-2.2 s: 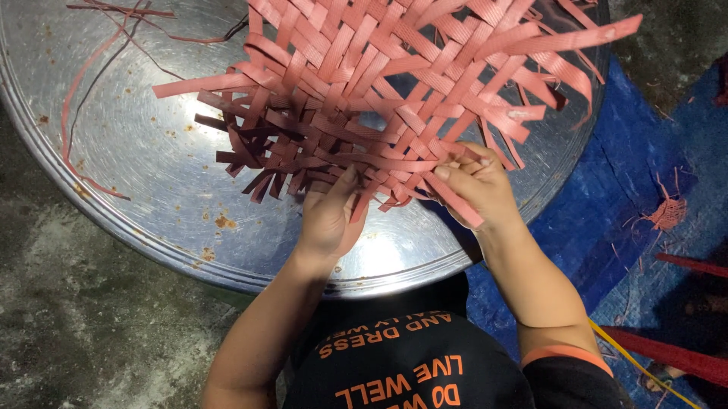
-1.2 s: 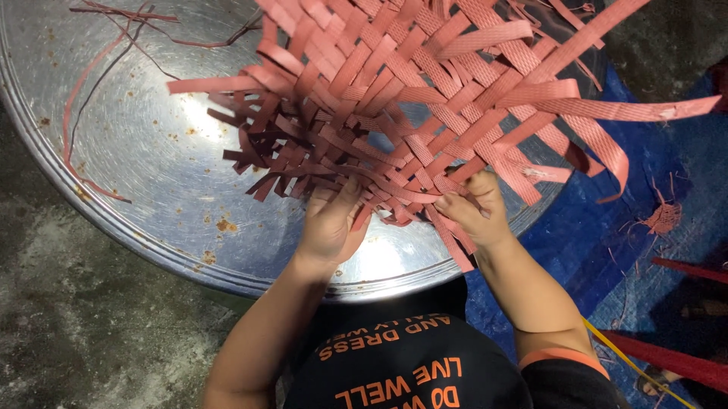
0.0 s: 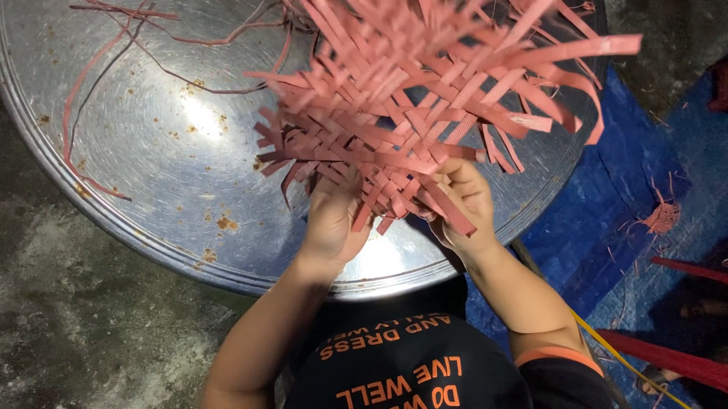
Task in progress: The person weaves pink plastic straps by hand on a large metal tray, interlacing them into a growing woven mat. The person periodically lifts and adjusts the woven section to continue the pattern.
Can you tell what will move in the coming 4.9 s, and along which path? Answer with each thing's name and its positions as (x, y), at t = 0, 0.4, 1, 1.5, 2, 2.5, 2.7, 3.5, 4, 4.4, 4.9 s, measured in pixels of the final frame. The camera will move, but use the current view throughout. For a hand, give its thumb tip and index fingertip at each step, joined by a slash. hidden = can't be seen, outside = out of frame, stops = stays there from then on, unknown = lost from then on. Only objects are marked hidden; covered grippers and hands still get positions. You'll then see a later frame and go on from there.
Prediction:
pink woven strap mat: (396, 97) (388, 93) (313, 115) (308, 103) (324, 98) (336, 96) (337, 99) (345, 104) (354, 103) (365, 105) (367, 110)
left hand: (360, 165)/(370, 147) (378, 157)/(414, 187) (355, 193)/(366, 174) (357, 160)/(368, 146) (369, 149)/(382, 153) (379, 142)/(391, 164) (372, 150)/(381, 177) (362, 157)/(375, 172) (373, 173)/(389, 182) (388, 179)/(388, 169) (375, 177)/(387, 174)
right hand: (436, 183)/(436, 174) (436, 183)/(429, 167) (382, 165)/(379, 146) (370, 179)/(370, 164) (371, 184)/(368, 172) (376, 186)/(374, 182) (379, 186)/(378, 186) (383, 188)/(376, 178) (388, 185)/(385, 180) (389, 192)/(384, 189) (382, 194)/(382, 190)

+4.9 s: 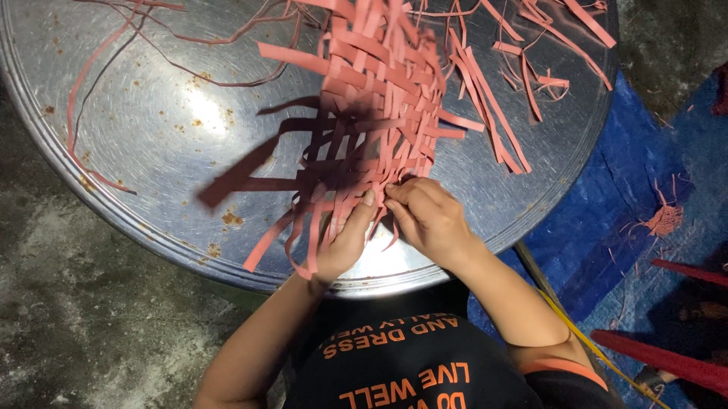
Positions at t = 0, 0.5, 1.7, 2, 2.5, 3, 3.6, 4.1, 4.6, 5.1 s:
pink woven strap mat: (373, 114) (377, 111) (390, 115) (396, 117) (372, 111) (382, 113) (389, 113) (387, 114) (360, 122) (374, 116)
left hand: (380, 182)/(391, 179) (381, 188)/(391, 182) (392, 196)/(407, 187) (392, 195)/(412, 190) (377, 182)/(394, 184) (385, 192)/(397, 187) (388, 201)/(400, 208) (397, 195)/(407, 211) (424, 219)/(418, 198) (388, 218)/(385, 210)
right hand: (386, 198)/(386, 194) (393, 200)/(404, 189) (395, 207)/(404, 195) (399, 201)/(413, 189) (392, 213)/(393, 188) (398, 208)/(414, 194) (397, 191)/(406, 171) (389, 175)/(401, 176) (385, 159)/(397, 164) (375, 161)/(388, 164)

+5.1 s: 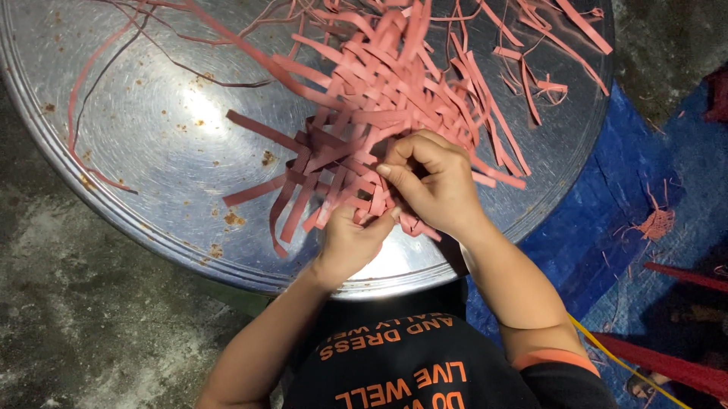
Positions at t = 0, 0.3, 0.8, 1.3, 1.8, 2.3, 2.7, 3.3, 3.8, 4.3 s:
pink woven strap mat: (375, 119) (356, 113) (366, 111) (353, 108) (347, 108) (342, 108) (337, 107) (332, 106) stops
left hand: (388, 220)/(385, 212) (387, 196)/(374, 214) (389, 209)/(385, 218) (398, 196)/(402, 198) (380, 199)/(385, 201) (359, 183)/(377, 169) (364, 175)/(382, 163) (357, 175)/(375, 163) (353, 184)/(368, 172) (357, 184)/(377, 165)
right hand: (377, 164)/(390, 167) (393, 153)/(401, 154) (377, 161)/(382, 161) (397, 147)/(399, 142) (386, 193)/(395, 193) (388, 201)/(395, 203) (380, 199)/(394, 206) (388, 192)/(397, 204) (383, 195)/(401, 210) (383, 191)/(398, 211)

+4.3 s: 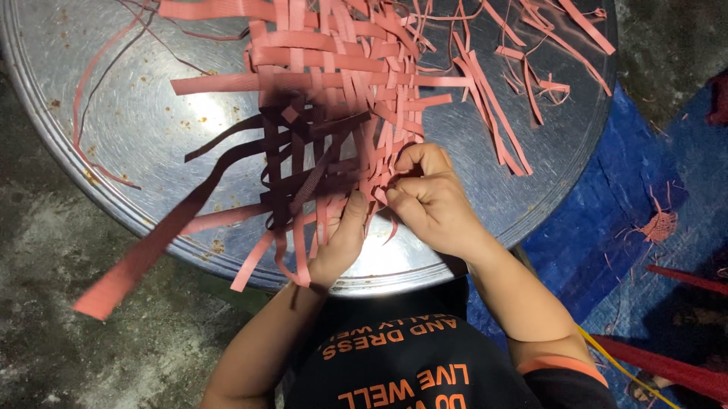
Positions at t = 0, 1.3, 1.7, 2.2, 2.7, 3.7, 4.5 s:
pink woven strap mat: (336, 110) (342, 111) (340, 111) (330, 115) (335, 118) (331, 118) (358, 111)
left hand: (361, 184)/(381, 165) (372, 189)/(389, 195) (362, 187)/(387, 194) (357, 187)/(382, 179) (363, 207)/(384, 200) (349, 185)/(385, 186) (380, 183)/(398, 173)
right hand: (387, 192)/(402, 212) (389, 191)/(400, 211) (376, 190)/(393, 206) (386, 200)/(395, 204) (380, 194)/(391, 204) (387, 197)/(396, 204) (384, 176)/(398, 164)

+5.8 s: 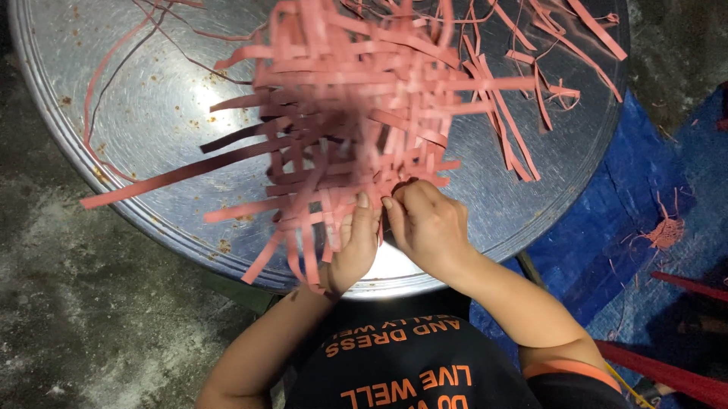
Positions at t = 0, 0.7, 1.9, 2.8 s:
pink woven strap mat: (353, 117) (360, 109) (342, 102) (342, 106)
left hand: (353, 194)/(385, 197) (382, 184)/(394, 197) (370, 173)/(386, 168) (360, 170)/(381, 152)
right hand: (389, 199)/(399, 207) (389, 169)/(394, 165) (372, 196)/(369, 144) (384, 225)/(379, 221)

